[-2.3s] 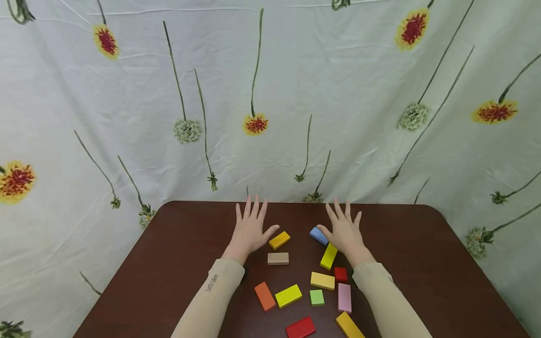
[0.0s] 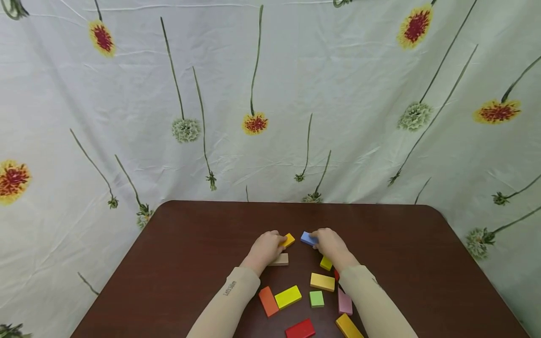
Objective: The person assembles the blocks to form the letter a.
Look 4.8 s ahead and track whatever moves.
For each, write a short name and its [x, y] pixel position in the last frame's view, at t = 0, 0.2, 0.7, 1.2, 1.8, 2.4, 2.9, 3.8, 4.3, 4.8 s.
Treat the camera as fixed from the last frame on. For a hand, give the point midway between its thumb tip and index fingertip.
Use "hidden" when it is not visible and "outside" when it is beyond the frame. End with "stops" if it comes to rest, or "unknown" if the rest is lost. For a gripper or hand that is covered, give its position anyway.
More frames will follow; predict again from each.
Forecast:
right hand: [301, 241] [297, 240] [294, 238] [295, 236] [317, 242] [316, 256] [314, 260] [307, 260] [308, 259] unknown

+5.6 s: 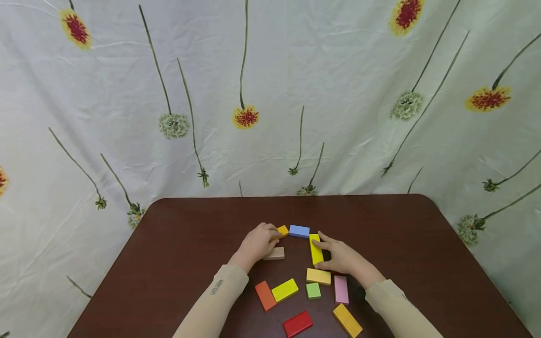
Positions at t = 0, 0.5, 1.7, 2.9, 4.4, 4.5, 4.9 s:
tan wooden block: [276, 253] [276, 253] [276, 253] [279, 255] [265, 261] stops
left hand: [270, 237] [271, 241] [265, 235] [272, 252] [296, 271] stops

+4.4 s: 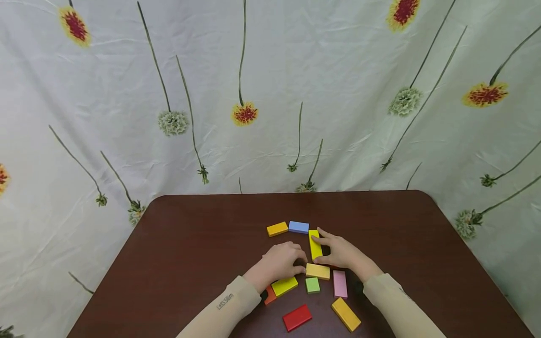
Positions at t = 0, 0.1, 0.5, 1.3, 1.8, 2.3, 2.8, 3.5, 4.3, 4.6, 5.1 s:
pale yellow block: [318, 271] [318, 272] [315, 270] [301, 264] stops
tan wooden block: [265, 256] [265, 256] [265, 256] hidden hidden [280, 261] [284, 264] stops
left hand: [295, 267] [298, 269] [295, 270] [282, 264] [281, 260] [274, 261] [278, 264] [284, 263] stops

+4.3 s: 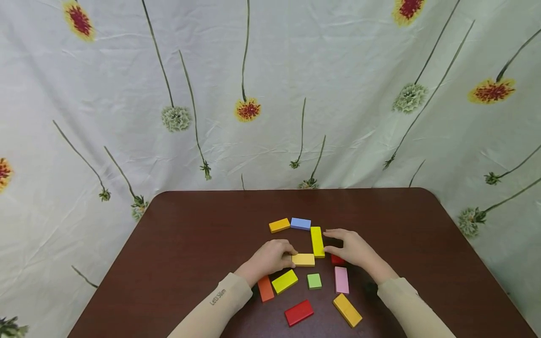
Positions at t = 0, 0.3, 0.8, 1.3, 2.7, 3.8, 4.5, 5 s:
small red square block: [336, 259] [337, 257] [333, 261] [324, 265] [320, 263] stops
left hand: [285, 260] [285, 260] [286, 260] [286, 260] [286, 259] [286, 262] [268, 246] [259, 285]
right hand: [313, 242] [326, 255] [323, 262] [313, 266] [309, 256] stops

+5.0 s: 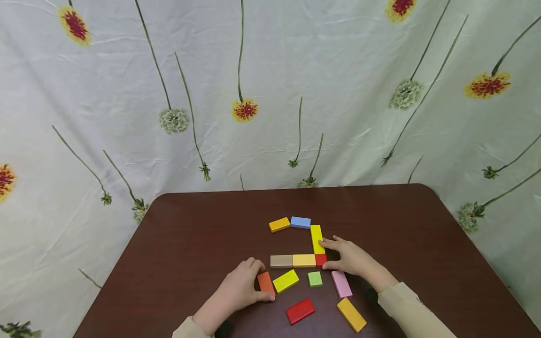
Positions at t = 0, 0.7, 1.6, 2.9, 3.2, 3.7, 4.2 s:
bright yellow block: [286, 281] [286, 281] [286, 281] [286, 281] [286, 281] [284, 282] [284, 292]
left hand: [259, 285] [257, 285] [258, 278] [260, 269] stops

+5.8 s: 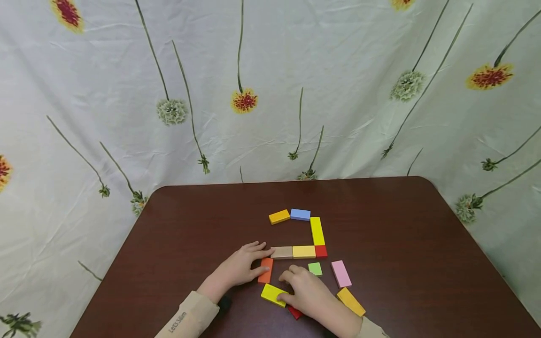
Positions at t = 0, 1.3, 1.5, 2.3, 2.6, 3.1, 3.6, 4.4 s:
red rectangular block: [297, 313] [301, 306] [301, 304] stops
right hand: [268, 292] [291, 306] [290, 305] [288, 303] [288, 303] [286, 303] [309, 275] [332, 276]

